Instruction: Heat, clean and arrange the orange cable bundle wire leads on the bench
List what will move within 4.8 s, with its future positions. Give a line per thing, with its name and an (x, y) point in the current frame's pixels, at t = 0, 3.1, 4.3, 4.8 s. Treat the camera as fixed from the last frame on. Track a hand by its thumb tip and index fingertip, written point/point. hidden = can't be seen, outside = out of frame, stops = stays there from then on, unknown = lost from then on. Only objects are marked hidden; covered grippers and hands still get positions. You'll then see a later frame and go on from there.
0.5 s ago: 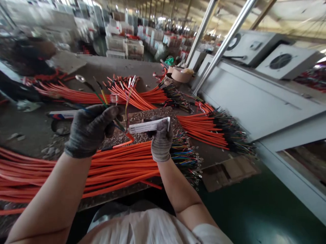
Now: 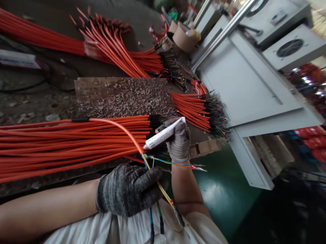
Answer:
white glue tube: hidden hidden (168, 115) (184, 114)
orange cable with colored wire leads: (122, 128) (112, 113) (109, 113) (112, 115)
left hand: (157, 190)/(165, 174) (151, 106)/(152, 104) (148, 104)/(149, 103) (159, 109)/(158, 110)

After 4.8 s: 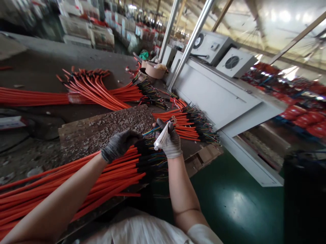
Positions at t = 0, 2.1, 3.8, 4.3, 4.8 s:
white glue tube: (162, 136) (97, 125) hidden hidden hidden
orange cable with colored wire leads: (94, 155) hidden hidden hidden (89, 148)
left hand: (139, 137)/(140, 137) (64, 116)/(60, 115) unknown
right hand: (168, 120)/(159, 120) (107, 117)/(104, 123) unknown

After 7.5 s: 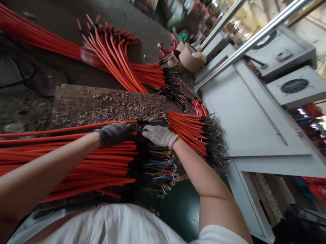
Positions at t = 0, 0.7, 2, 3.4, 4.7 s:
left hand: (130, 133)/(131, 133) (131, 130)/(137, 122) (130, 131)/(131, 130) (127, 143)/(133, 138) (130, 133)/(129, 132)
right hand: (142, 134)/(142, 132) (144, 128)/(144, 125) (140, 132)/(140, 126) (141, 144)/(140, 141) (152, 130)/(149, 128)

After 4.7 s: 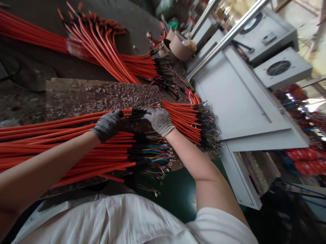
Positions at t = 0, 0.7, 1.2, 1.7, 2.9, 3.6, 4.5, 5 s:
left hand: (126, 123)/(125, 123) (130, 127)/(131, 124) (132, 126)/(135, 122) unknown
right hand: (147, 118)/(145, 117) (139, 127)/(140, 124) (141, 126)/(141, 121) (151, 121)/(150, 121) (138, 128)/(136, 122) (139, 133)/(140, 131) (142, 141)/(141, 137) (140, 137)/(140, 135)

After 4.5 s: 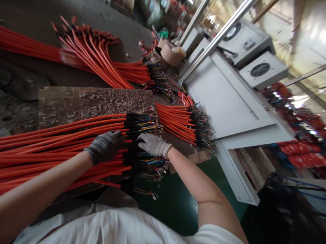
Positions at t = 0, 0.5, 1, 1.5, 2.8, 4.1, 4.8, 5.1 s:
bundle of orange cables with ring terminals: (76, 156) (73, 157) (76, 156) (72, 156) (73, 155) (69, 156) stops
left hand: (118, 142)/(124, 140) (126, 140)/(130, 137) (122, 144)/(122, 145) (121, 143)/(120, 143) (124, 142)/(126, 139) (121, 149)/(123, 148) (125, 143)/(129, 138) (126, 144)/(130, 140)
right hand: (137, 143)/(136, 140) (135, 140)/(135, 138) (142, 138)/(139, 136) (133, 145)/(135, 140) (135, 142)/(134, 135) (141, 152)/(139, 152) (137, 142)/(136, 140) (133, 144)/(132, 139)

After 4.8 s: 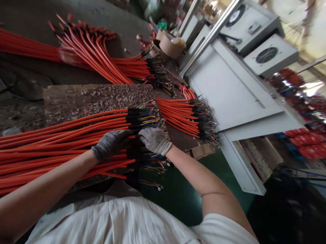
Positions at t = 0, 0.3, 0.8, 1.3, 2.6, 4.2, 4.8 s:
bundle of orange cables with ring terminals: (77, 152) (77, 152) (77, 152) (77, 152) (74, 154) (70, 152) (67, 156)
left hand: (128, 137)/(132, 133) (129, 138)/(133, 135) (125, 139)/(124, 137) (123, 143)/(126, 141) unknown
right hand: (139, 136)/(139, 134) (136, 138)/(135, 134) (143, 137)/(142, 135) (136, 141)/(136, 139) (142, 145)/(142, 139) (148, 161)/(148, 152) (131, 146)/(134, 143)

